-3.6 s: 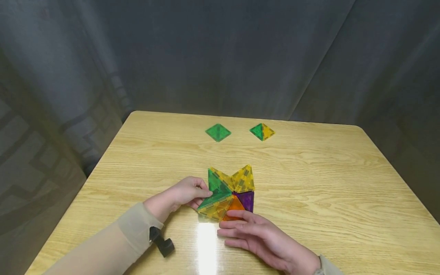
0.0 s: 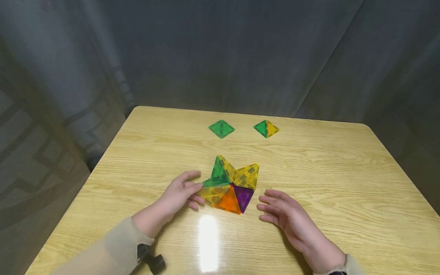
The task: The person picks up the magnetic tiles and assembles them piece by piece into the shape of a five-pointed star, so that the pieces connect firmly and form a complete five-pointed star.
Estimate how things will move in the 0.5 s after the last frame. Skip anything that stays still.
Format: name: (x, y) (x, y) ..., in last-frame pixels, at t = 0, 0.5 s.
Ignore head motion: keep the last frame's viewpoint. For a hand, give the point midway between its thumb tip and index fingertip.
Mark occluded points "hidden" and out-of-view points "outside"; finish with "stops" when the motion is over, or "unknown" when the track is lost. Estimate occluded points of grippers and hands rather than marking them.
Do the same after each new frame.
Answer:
left hand: (203, 181) (203, 165)
right hand: (271, 196) (277, 181)

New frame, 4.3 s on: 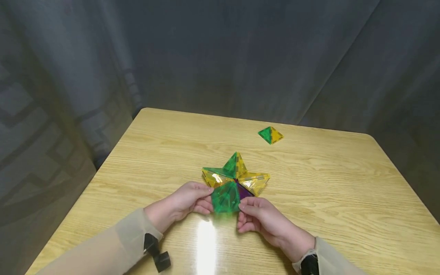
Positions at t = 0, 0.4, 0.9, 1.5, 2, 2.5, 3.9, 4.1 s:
green magnetic tile pair: (226, 197) (227, 197) (226, 196) (224, 196) (224, 196) (222, 195) (214, 184) (214, 184)
left hand: (218, 197) (218, 198) (219, 203) (219, 202) (220, 202) (216, 198) (182, 147) (180, 104)
right hand: (240, 211) (240, 210) (239, 211) (242, 210) (242, 210) (284, 169) (297, 162) (302, 143)

